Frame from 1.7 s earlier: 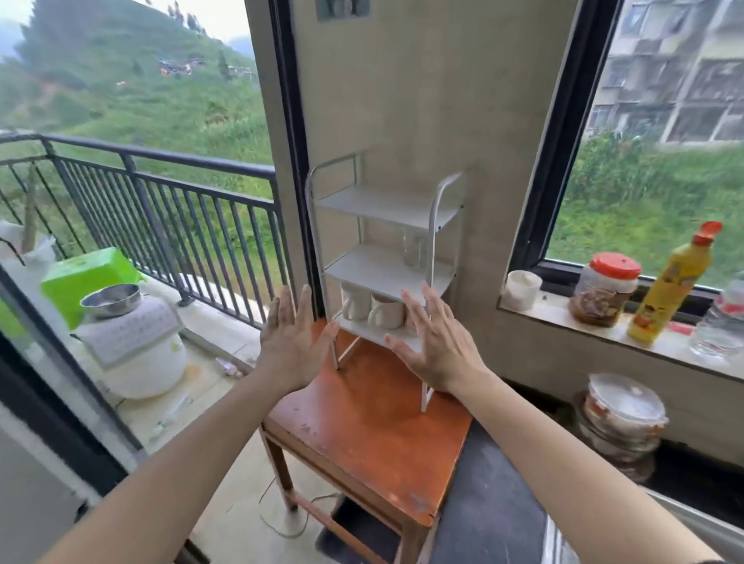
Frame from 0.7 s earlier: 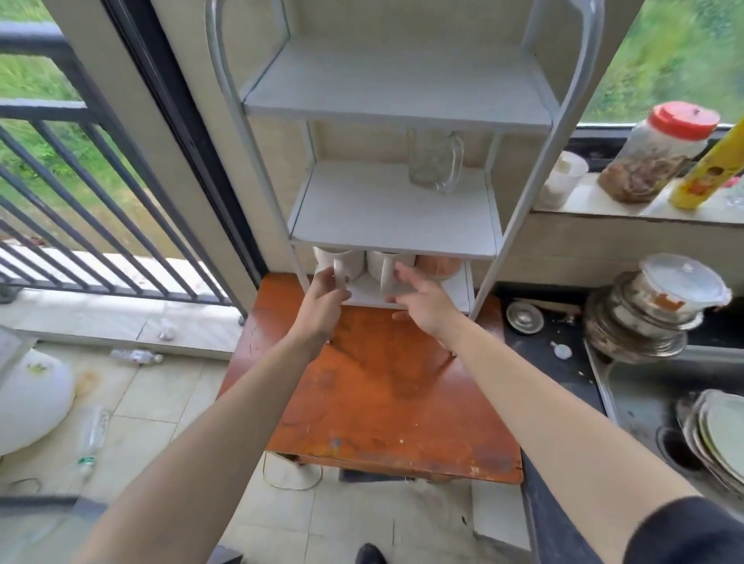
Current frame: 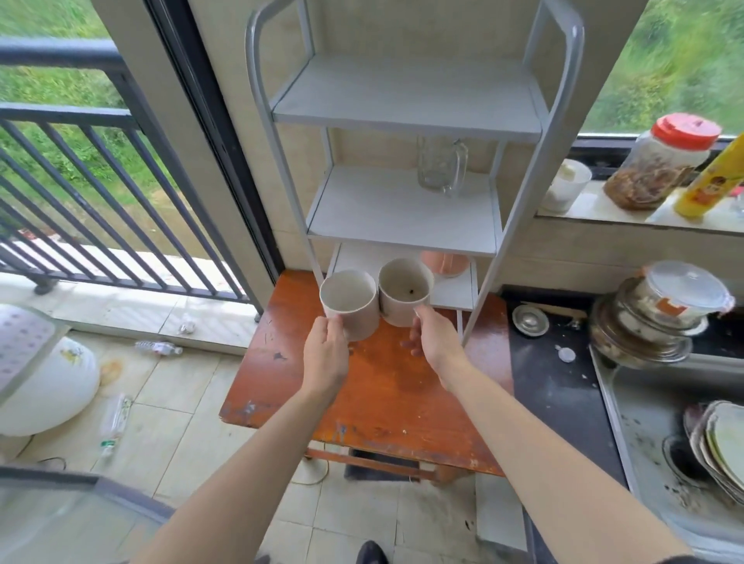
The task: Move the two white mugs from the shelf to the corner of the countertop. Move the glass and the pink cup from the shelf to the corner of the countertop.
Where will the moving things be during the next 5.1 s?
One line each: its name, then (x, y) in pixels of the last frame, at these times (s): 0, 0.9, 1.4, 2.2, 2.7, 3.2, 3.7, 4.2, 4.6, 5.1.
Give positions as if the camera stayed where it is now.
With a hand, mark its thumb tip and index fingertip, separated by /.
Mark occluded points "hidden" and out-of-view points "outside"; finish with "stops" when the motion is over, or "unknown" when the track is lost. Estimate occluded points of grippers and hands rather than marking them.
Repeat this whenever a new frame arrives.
white mug: (350, 303) outside hidden hidden hidden hidden hidden hidden hidden hidden
white mug: (405, 291) outside hidden hidden hidden hidden hidden hidden hidden hidden
left hand: (333, 312)/(345, 333) outside unknown
right hand: (420, 304)/(412, 326) outside unknown

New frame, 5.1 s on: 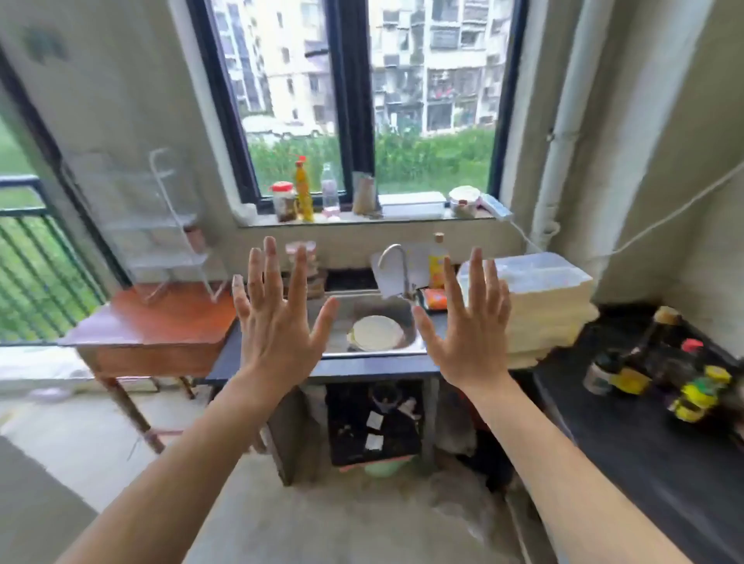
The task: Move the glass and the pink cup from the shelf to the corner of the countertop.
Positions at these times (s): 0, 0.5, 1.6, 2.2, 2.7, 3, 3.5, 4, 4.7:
clear glass mug: hidden hidden (158, 199) (158, 199) (154, 196) (125, 207) (132, 268) (208, 272) (381, 392)
pink cup: (195, 240) (195, 240) (195, 240) (195, 240) (183, 255) (177, 255) (174, 281) (241, 293) (413, 487)
left hand: (331, 301)/(297, 247) (111, 251)/(69, 218) (133, 221)/(125, 206) (142, 210)/(145, 206) (151, 195)/(156, 200) (107, 199)/(117, 214) (120, 263)/(113, 274) (195, 262)/(196, 283) (372, 375)/(359, 400)
right hand: (417, 307)/(445, 259) (174, 257)/(188, 214) (153, 251)/(161, 246) (165, 248)/(175, 240) (166, 250)/(177, 254) (162, 248)/(164, 254) (166, 276)/(157, 280) (224, 284)/(215, 293) (379, 487)/(386, 491)

